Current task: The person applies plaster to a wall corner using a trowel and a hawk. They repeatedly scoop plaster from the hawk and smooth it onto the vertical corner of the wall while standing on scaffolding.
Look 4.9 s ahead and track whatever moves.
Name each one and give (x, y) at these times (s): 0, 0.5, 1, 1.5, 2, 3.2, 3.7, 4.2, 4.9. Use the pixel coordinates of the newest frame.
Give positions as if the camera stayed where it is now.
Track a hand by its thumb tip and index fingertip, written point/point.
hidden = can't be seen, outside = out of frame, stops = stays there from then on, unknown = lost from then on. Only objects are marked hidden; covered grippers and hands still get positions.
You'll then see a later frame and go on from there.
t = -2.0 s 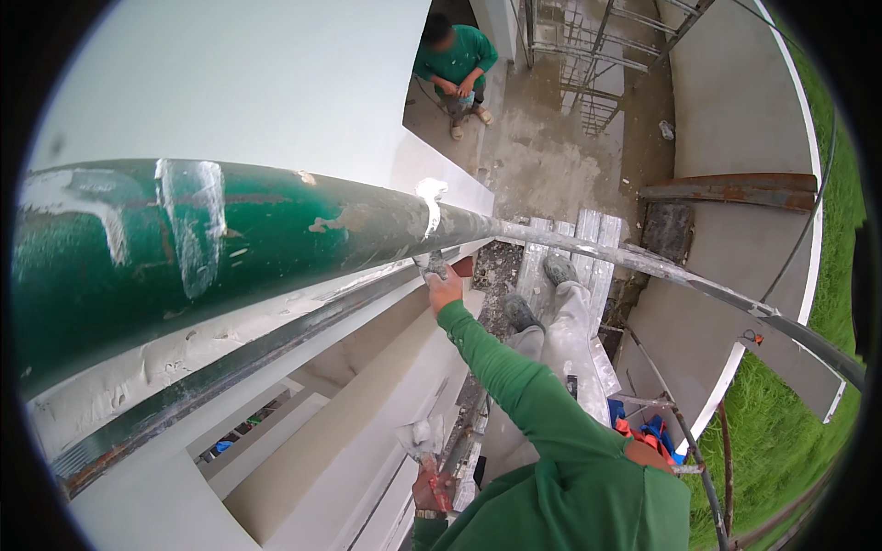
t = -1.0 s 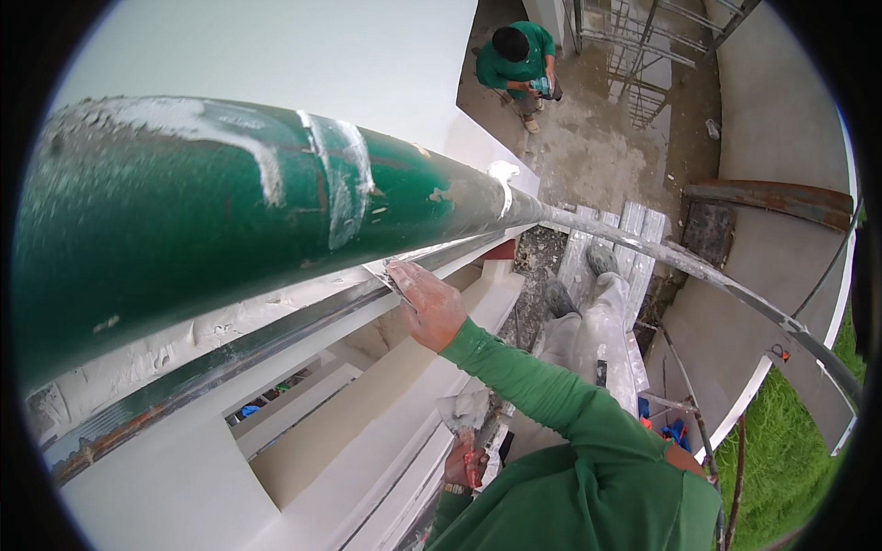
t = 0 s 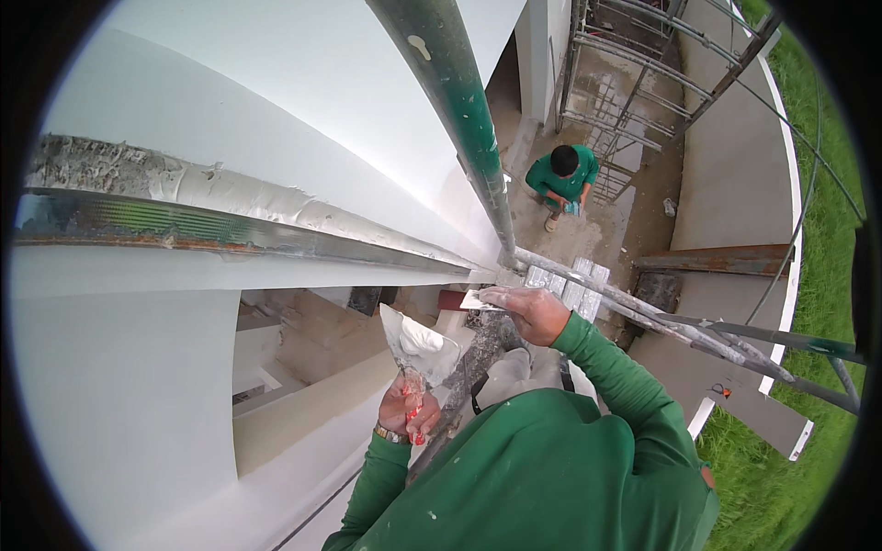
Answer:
red-handled putty knife: (418, 358) (434, 331) (422, 346) (406, 319) (405, 357) (414, 353) (416, 364) (400, 329) (413, 358)
flat rectangular steel scraper: (481, 300) (469, 320) (455, 283) (432, 298) (376, 233) (358, 221) (433, 326) (482, 271) (431, 319)
left hand: (412, 389)/(421, 378) (423, 365)/(413, 335) (412, 384)/(425, 372) (421, 353)/(409, 335) (421, 384)/(405, 363) (426, 378)/(419, 368) (411, 397)/(414, 398) (415, 368)/(420, 355) (409, 394)/(421, 384)
right hand: (513, 315)/(487, 302) (484, 324)/(472, 314) (499, 291)/(457, 274) (476, 303)/(441, 295) (398, 248)/(383, 234) (384, 218)/(379, 208) (423, 308)/(414, 312) (499, 260)/(487, 255) (464, 325)/(440, 307)

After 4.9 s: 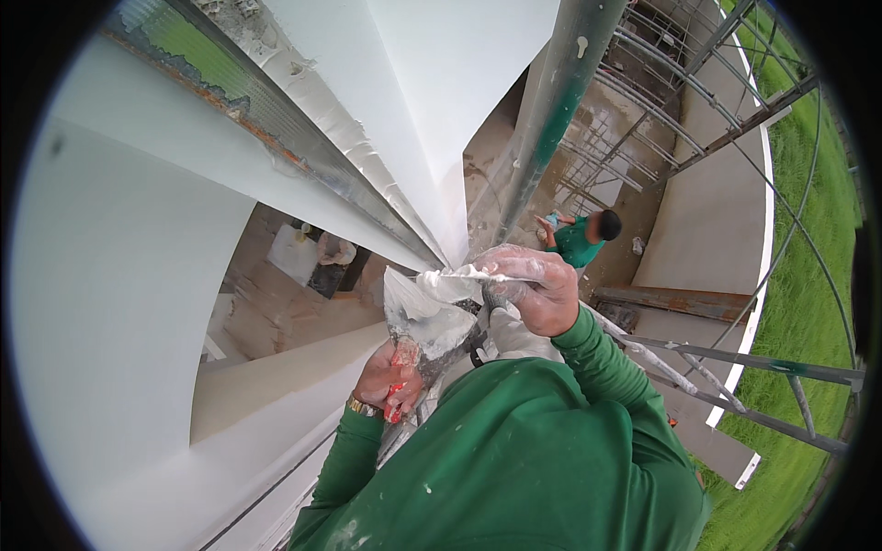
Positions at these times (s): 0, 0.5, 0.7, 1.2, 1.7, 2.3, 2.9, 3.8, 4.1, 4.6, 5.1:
red-handled putty knife: (419, 328) (389, 303) (410, 296) (371, 319) (390, 363) (398, 349) (413, 308) (397, 361) (403, 363) (416, 335) (399, 325)
flat rectangular steel scraper: (469, 281) (479, 293) (464, 297) (440, 254) (408, 215) (447, 217) (484, 257) (406, 211) (407, 200) (456, 317) (471, 308)
left hand: (410, 365)/(421, 357) (405, 354)/(398, 329) (423, 347)/(410, 320) (380, 353)/(367, 333) (399, 386)/(393, 380) (402, 372)/(399, 363) (413, 350)/(410, 342) (405, 387)/(389, 365) (410, 389)/(394, 376) (421, 371)/(420, 367) (409, 352)/(404, 347)
right hand: (498, 292)/(484, 270) (516, 306)/(491, 286) (503, 308)/(479, 294) (471, 269)/(452, 253) (424, 221)/(423, 212) (453, 222)/(456, 219) (495, 277)/(489, 263) (415, 221)/(414, 212) (418, 202)/(420, 196) (453, 298)/(441, 296) (479, 298)/(476, 298)

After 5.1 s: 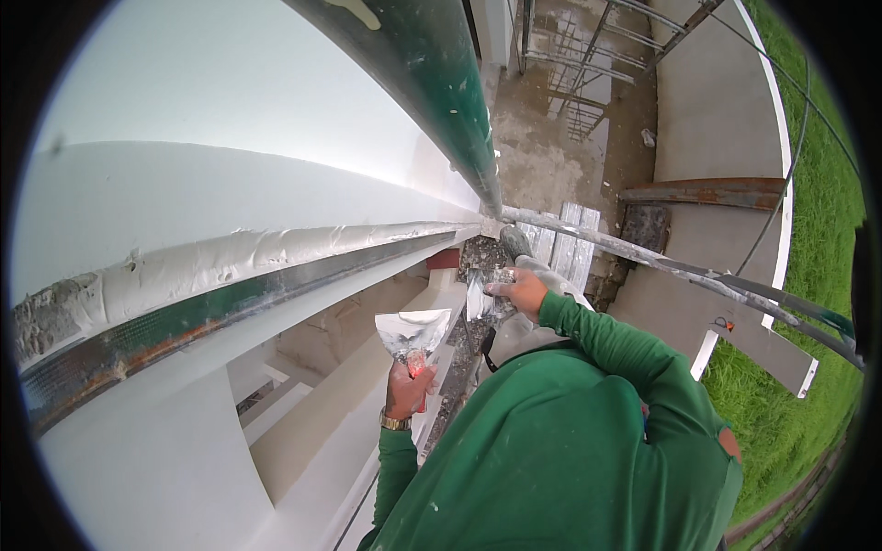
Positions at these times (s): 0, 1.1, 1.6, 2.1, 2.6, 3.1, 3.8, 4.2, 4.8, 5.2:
red-handled putty knife: (413, 340) (418, 364) (414, 342) (375, 346) (395, 350) (422, 364) (376, 366) (383, 346) (402, 351) (385, 362)
flat rectangular steel scraper: (482, 296) (341, 246) (390, 245) (459, 269) (345, 240) (284, 254) (409, 357) (417, 301) (235, 266) (305, 286)
left hand: (431, 366)/(426, 360) (433, 381)/(420, 373) (434, 367)/(430, 358) (415, 374)/(403, 361) (418, 372)/(394, 358) (439, 382)/(420, 370) (400, 403)/(398, 387) (401, 364)/(381, 349) (426, 370)/(397, 358) (406, 398)/(407, 373)
right hand: (487, 284)/(485, 282) (370, 278)/(353, 241) (430, 250)/(398, 236) (476, 293)/(458, 275) (372, 278)/(357, 241) (324, 287)/(302, 243) (450, 323)/(398, 330) (439, 304)/(418, 294) (291, 290)/(280, 275) (368, 283)/(316, 279)

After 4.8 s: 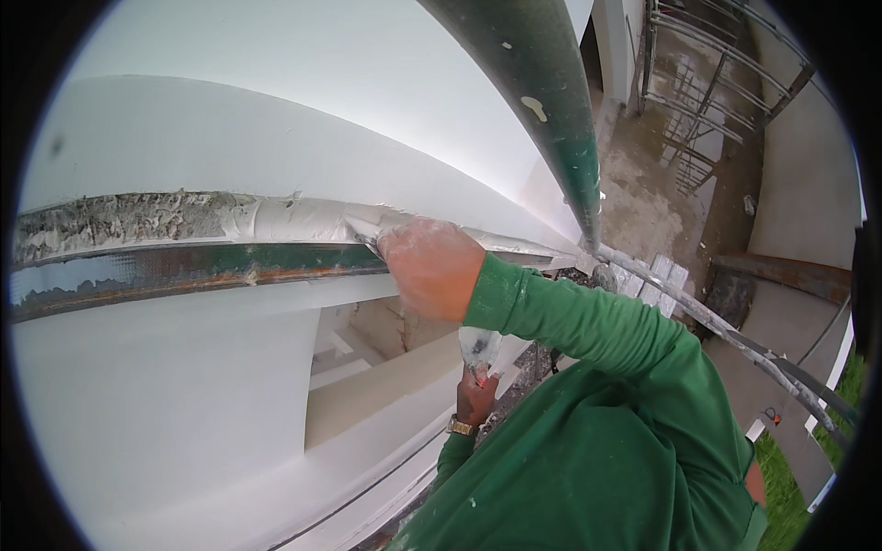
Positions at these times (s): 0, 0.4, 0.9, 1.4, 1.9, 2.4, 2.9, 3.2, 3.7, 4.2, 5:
red-handled putty knife: (478, 351) (464, 353) (424, 344) (455, 351) (468, 351) (463, 351) (518, 399) (538, 421) (658, 434) (656, 447) (700, 430)
flat rectangular steel scraper: (367, 234) (427, 266) (501, 287) (445, 312) (328, 195) (539, 247) (714, 356) (718, 323) (731, 195) (575, 276) (531, 257)
left hand: (494, 374)/(471, 356) (471, 389)/(480, 368) (457, 384)/(456, 381) (469, 376)/(445, 346) (487, 380)/(466, 351) (483, 378)/(468, 359) (527, 412)/(522, 406) (552, 426)/(549, 424) (671, 431)/(666, 433) (661, 439)/(662, 436) (689, 428)/(691, 422)
right hand: (411, 267)/(403, 253) (479, 277)/(438, 263) (547, 297)/(511, 276) (496, 318)/(461, 306) (337, 199)/(356, 167) (543, 254)/(559, 235) (709, 357)/(722, 356) (718, 328)/(723, 321) (721, 196)/(723, 191) (582, 274)/(564, 264) (518, 255)/(516, 252)

